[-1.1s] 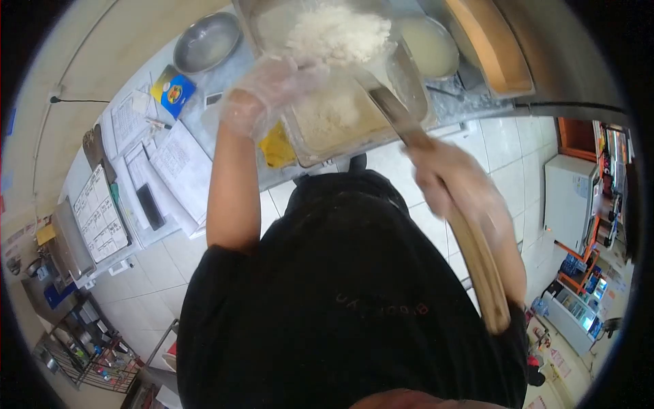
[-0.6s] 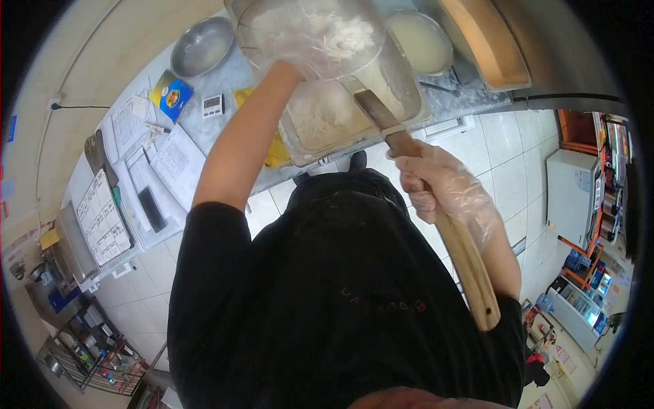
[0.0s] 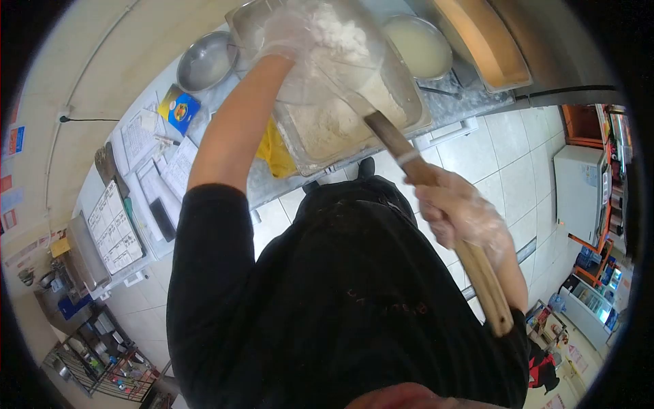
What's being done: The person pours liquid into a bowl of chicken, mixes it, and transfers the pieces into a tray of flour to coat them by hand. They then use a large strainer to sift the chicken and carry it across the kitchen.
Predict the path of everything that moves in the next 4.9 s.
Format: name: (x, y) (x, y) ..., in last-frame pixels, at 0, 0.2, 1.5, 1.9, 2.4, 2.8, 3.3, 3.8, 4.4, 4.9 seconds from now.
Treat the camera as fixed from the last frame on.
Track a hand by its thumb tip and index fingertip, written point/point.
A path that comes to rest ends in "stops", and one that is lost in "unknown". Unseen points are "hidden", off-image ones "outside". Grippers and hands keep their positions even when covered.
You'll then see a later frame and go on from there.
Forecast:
large wire strainer with wooden handle: (380, 126) (356, 99) (362, 105) (378, 117) (374, 114) (366, 118) (374, 118) (386, 117) (414, 101) (506, 231)
heap of flour-coated chicken pieces: (335, 35) (326, 40) (323, 53) (323, 53) (327, 47) (332, 43) (319, 41) (318, 50) (358, 29) (543, 144)
left hand: (314, 29)/(307, 13) (316, 2)/(311, 1) (300, 23)/(306, 15) (298, 26)/(304, 14) (319, 52)/(317, 30) (316, 55)/(316, 24) (293, 19)/(292, 13) (292, 22)/(281, 18) (348, 116)/(333, 101) (413, 213)/(418, 205)
right hand: (408, 179)/(401, 177) (389, 149)/(390, 166) (400, 157)/(397, 159) (399, 163)/(405, 177) (394, 161)/(389, 161) (394, 174)/(387, 170) (395, 158)/(392, 176) (412, 151)/(427, 179) (446, 158)/(437, 155) (485, 312)/(473, 295)

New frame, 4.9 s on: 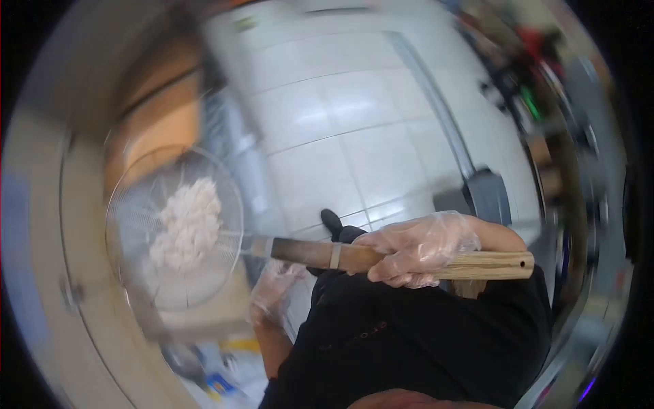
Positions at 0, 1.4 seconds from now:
large wire strainer with wooden handle: (289, 251) (552, 137)
heap of flour-coated chicken pieces: (187, 225) (559, 132)
left hand: (308, 275)/(305, 262) (456, 69)/(459, 72)
right hand: (379, 283)/(365, 279) (552, 138)/(548, 140)

